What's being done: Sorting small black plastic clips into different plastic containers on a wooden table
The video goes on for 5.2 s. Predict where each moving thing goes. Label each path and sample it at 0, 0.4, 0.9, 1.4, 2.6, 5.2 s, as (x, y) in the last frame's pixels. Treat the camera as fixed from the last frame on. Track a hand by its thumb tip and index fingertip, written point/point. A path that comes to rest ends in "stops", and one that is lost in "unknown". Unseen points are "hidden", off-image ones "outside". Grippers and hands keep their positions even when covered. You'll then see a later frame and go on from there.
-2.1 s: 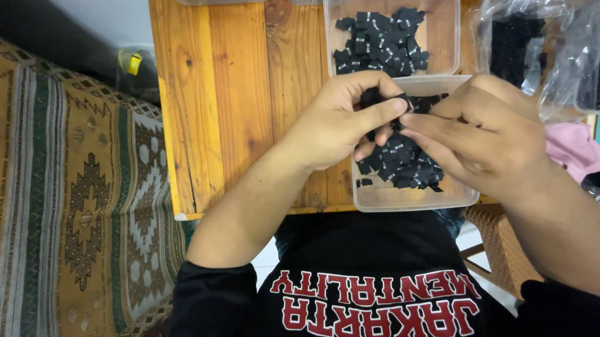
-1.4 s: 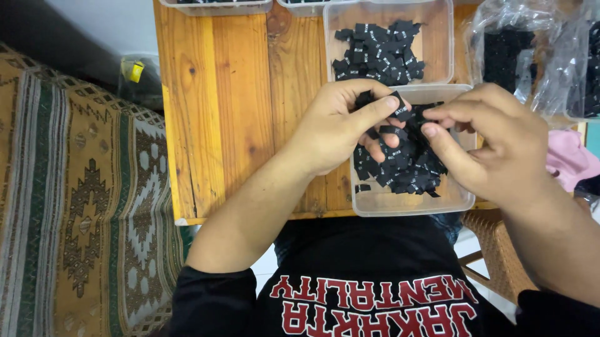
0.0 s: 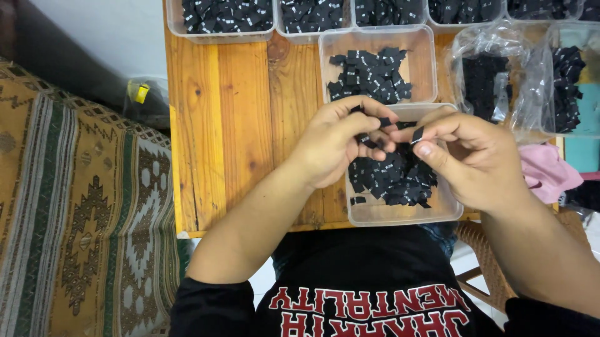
bunch of small black clips: (362, 137) (359, 127) (358, 127) (363, 141) (350, 124) hidden
small black clip: (417, 135) (406, 137) (395, 127) hidden hidden hidden
left hand: (380, 120)/(391, 120) (403, 139)/(396, 137) (398, 131)/(390, 133) (379, 108)/(394, 130) (358, 95)/(380, 115) (435, 81)/(438, 91)
right hand: (418, 149)/(421, 145) (407, 148)/(408, 144) (399, 151)/(403, 155) (395, 135)/(399, 133) (367, 201)/(365, 199) unknown

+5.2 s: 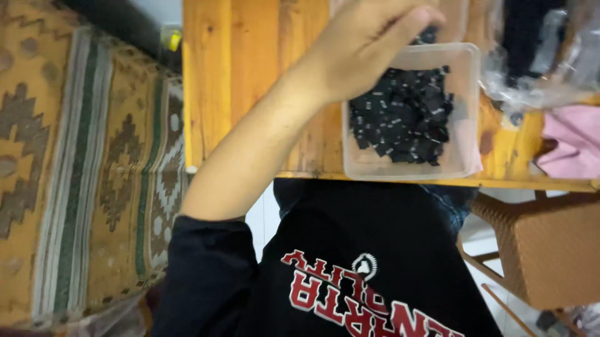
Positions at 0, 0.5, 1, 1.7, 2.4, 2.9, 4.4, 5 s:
left hand: (425, 13)/(441, 32) (406, 25)/(425, 33) (395, 42)/(383, 61) (353, 27)/(372, 22) (351, 31)/(366, 29) (369, 51)/(369, 46) (367, 54)/(371, 49) (367, 53)/(372, 51)

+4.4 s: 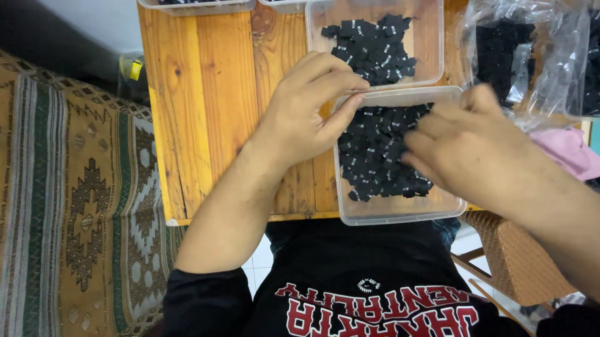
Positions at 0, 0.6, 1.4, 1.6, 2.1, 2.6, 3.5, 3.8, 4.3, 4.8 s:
small stack of black clips: hidden hidden (379, 121) (381, 125) (366, 106) hidden hidden hidden hidden hidden
left hand: (360, 92)/(364, 88) (361, 93)/(366, 90) (377, 129)/(389, 119) (378, 132)/(393, 118) (361, 112)/(380, 101) (365, 113)/(381, 120) (364, 110)/(379, 115) (365, 110)/(378, 114) (378, 133)/(387, 135) (381, 141)/(389, 138)
right hand: (406, 156)/(431, 157) (364, 169)/(397, 151) (395, 135)/(382, 129) (393, 132)/(384, 127) (414, 155)/(402, 142) (403, 149)/(380, 134) (394, 151)/(403, 149) (394, 154)/(404, 147) (392, 155)/(406, 157) (386, 170)/(397, 165)

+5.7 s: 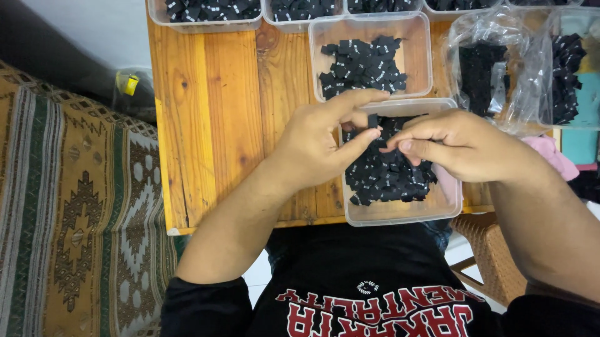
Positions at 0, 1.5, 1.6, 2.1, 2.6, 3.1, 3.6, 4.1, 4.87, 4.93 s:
left hand: (378, 133)/(387, 95) (381, 137)/(391, 97) (377, 130)/(385, 99) (376, 130)/(379, 113) (374, 132)/(380, 104) (374, 139)/(390, 106) (374, 133)/(385, 106) (377, 136)/(394, 115) (369, 128)/(379, 104) (370, 127)/(380, 104)
right hand: (405, 150)/(384, 147) (399, 127)/(396, 122) (402, 130)/(402, 133) (381, 152)/(396, 143) (396, 153)/(394, 152) (383, 134)/(387, 134) (432, 143)/(426, 122) (434, 172)/(389, 157) (392, 169)/(378, 144) (403, 160)/(379, 139)

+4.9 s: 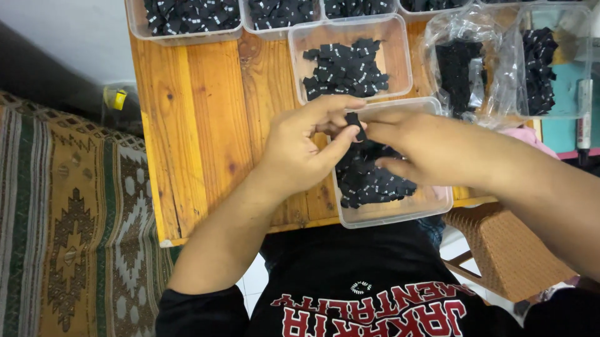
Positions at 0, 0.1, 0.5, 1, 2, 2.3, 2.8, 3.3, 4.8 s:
small stack of black clips: (354, 124) (355, 124) (355, 117) (349, 107) (357, 117) (358, 116) (355, 113) (360, 119) (364, 143)
left hand: (354, 129)/(363, 105) (356, 128)/(363, 105) (355, 124)/(361, 100) (352, 115)/(350, 86) (358, 122)/(364, 98) (358, 121)/(363, 96) (357, 121)/(363, 95) (359, 128)/(369, 102) (358, 132)/(369, 129)
right hand: (381, 168)/(366, 144) (391, 158)/(367, 139) unknown

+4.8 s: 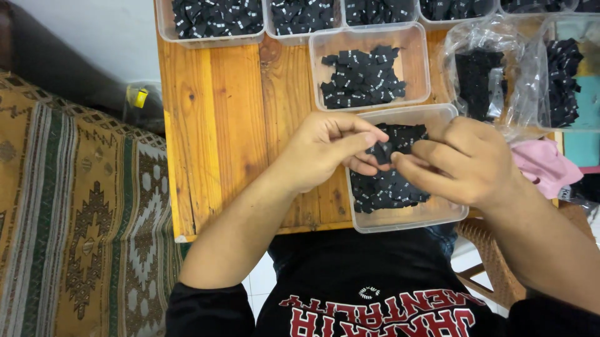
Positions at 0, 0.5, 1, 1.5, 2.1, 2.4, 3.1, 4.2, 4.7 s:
small stack of black clips: (381, 151) (382, 152) (380, 148) (371, 130) (370, 128) stops
left hand: (375, 140)/(387, 138) (379, 146)/(388, 140) (377, 142)/(383, 133) (373, 131)/(378, 115) (372, 130)/(377, 108) (372, 130)/(375, 108) (371, 127)/(374, 107) stops
right hand: (398, 150)/(403, 160) (398, 152)/(397, 161) (407, 160)/(405, 170) (385, 172)/(378, 160) (365, 166)/(369, 162) (381, 165)/(389, 164) (392, 163)/(390, 168) (408, 164)/(403, 175) (398, 169)/(383, 162)

